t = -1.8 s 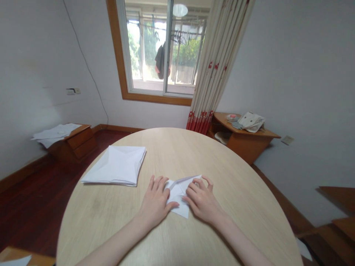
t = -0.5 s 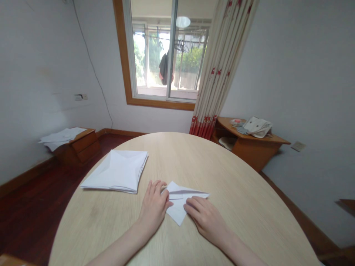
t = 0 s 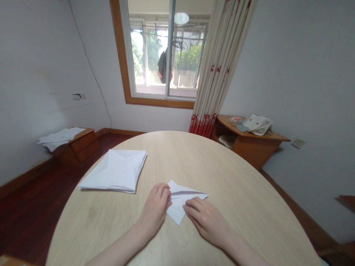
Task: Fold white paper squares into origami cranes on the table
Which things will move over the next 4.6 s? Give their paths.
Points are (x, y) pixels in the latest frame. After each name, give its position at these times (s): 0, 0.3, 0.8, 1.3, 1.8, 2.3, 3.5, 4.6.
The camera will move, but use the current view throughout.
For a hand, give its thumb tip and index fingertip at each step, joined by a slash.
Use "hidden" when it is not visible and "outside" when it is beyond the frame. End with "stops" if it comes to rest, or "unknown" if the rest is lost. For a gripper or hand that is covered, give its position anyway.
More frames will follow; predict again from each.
folded white origami paper: (178, 199) (179, 201) (180, 201) (179, 201) (180, 201) (180, 201) (180, 204) (180, 206)
left hand: (166, 198)/(172, 198) (165, 206)/(181, 196) (172, 207)/(179, 202) (176, 204)/(180, 201) (172, 209)/(180, 195) (179, 212)/(179, 195) (178, 216)/(182, 208) (180, 209)/(181, 208)
right hand: (191, 212)/(183, 211) (189, 212)/(184, 211) (189, 209)/(184, 201) (184, 208)/(177, 193) (184, 209)/(178, 194) (183, 209)/(180, 193) (186, 215)/(182, 206) (188, 207)/(183, 206)

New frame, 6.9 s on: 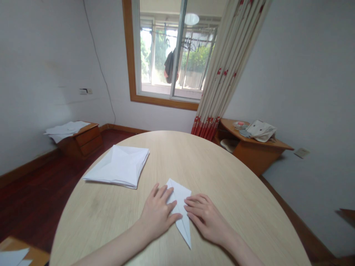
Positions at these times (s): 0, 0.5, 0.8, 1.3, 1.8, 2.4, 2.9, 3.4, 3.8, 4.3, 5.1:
folded white origami paper: (179, 204) (179, 201) (180, 198) (182, 202) (182, 203) (182, 206) (182, 210) stops
left hand: (182, 214)/(178, 203) (176, 210)/(177, 199) (169, 204)/(175, 201) (172, 206)/(177, 205) (172, 208)/(179, 207) (176, 208)/(181, 207) (177, 212)/(182, 209) (177, 211)/(179, 207) (177, 211)/(179, 206) (174, 212)/(178, 207) (168, 217)/(178, 214)
right hand: (189, 213)/(181, 211) (190, 211)/(183, 214) (190, 213)/(184, 219) (188, 220)/(182, 228) (186, 216)/(180, 216) (186, 211)/(183, 216) (185, 209)/(185, 215) (185, 209)/(184, 210) (185, 209)/(184, 205) (190, 210)/(184, 205) (190, 212)/(177, 209)

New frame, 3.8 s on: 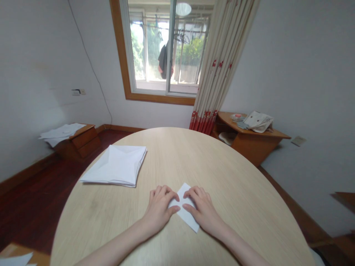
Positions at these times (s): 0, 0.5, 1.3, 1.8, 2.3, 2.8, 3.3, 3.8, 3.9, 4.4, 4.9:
folded white origami paper: (183, 205) (184, 207) (183, 205) (181, 203) (182, 201) (181, 197) (180, 198) (180, 194) (178, 192) (179, 196) (177, 209)
left hand: (178, 207)/(179, 202) (175, 208)/(178, 202) (168, 213)/(178, 210) (166, 203)/(176, 201) (169, 197)/(176, 195) (175, 201)/(167, 174) (175, 201)/(178, 199) (174, 197)/(177, 196) (174, 195)/(176, 194) (172, 194)/(168, 186) (171, 190)/(167, 184)
right hand: (185, 204)/(185, 200) (191, 205)/(184, 200) (190, 207)/(177, 205) (181, 218)/(177, 203) (182, 218)/(179, 203) (190, 205)/(181, 200) (190, 206)/(181, 201) (197, 202)/(185, 193) (197, 201)/(188, 194) (198, 208)/(188, 203) (189, 205)/(182, 200)

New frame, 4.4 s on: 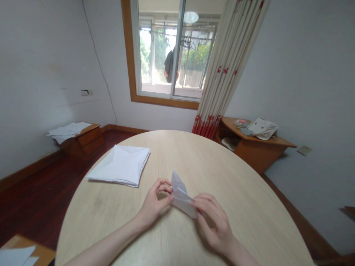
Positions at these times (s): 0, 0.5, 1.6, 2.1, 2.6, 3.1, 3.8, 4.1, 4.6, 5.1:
folded white origami paper: (181, 198) (178, 211) (178, 209) (178, 209) (179, 210) (179, 209) (180, 208) stops
left hand: (175, 196)/(170, 188) (173, 192)/(169, 186) (168, 201)/(175, 198) (173, 202)/(177, 200) (179, 239)/(185, 196) (180, 232)/(183, 193) (181, 234)/(182, 192) (181, 230)/(179, 202) (182, 234)/(178, 199) (180, 232)/(180, 197)
right hand: (200, 211)/(190, 206) (191, 208)/(184, 202) (185, 213)/(178, 203) (181, 235)/(177, 203) (182, 227)/(177, 204) (184, 218)/(180, 201) (198, 201)/(192, 200) (197, 200)/(189, 194) (197, 199)/(191, 191) (192, 200)/(185, 197)

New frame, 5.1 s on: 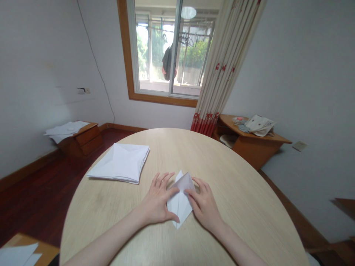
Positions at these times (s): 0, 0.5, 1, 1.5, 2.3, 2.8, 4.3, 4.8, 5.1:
left hand: (180, 225)/(179, 192) (181, 224)/(181, 194) (182, 222)/(176, 194) (184, 219)/(174, 194) (180, 221)/(175, 191) (178, 222)/(177, 192) (180, 210)/(172, 200) (176, 202)/(172, 198) (176, 202)/(172, 197)
right hand: (191, 194)/(185, 192) (190, 200)/(181, 196) (192, 201)/(184, 197) (192, 201)/(187, 197) (196, 201)/(185, 191) (197, 203)/(190, 202) (189, 201)/(184, 201) (192, 199)/(184, 197) (192, 199)/(185, 190)

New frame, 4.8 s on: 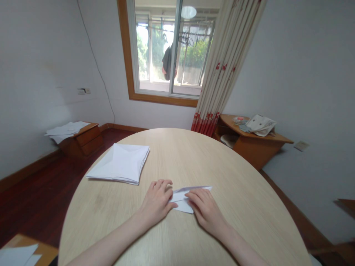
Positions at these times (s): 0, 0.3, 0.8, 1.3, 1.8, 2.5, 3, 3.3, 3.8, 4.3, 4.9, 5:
left hand: (177, 203)/(172, 199) (176, 203)/(172, 198) (169, 196)/(172, 191) (168, 202)/(182, 195) (177, 207)/(182, 196) (181, 212)/(182, 195) (178, 208)/(180, 193) (177, 207)/(178, 193) (179, 203)/(178, 200) (178, 198)/(174, 201) (176, 202)/(175, 203) (176, 202)/(175, 202)
right hand: (192, 200)/(184, 198) (192, 200)/(185, 191) (189, 200)/(182, 188) (188, 201)/(180, 190) (187, 203)/(180, 191) (186, 205)/(180, 190) (186, 206)/(181, 189) (185, 207)/(178, 197) (186, 204)/(180, 204) (187, 201)/(187, 206) stops

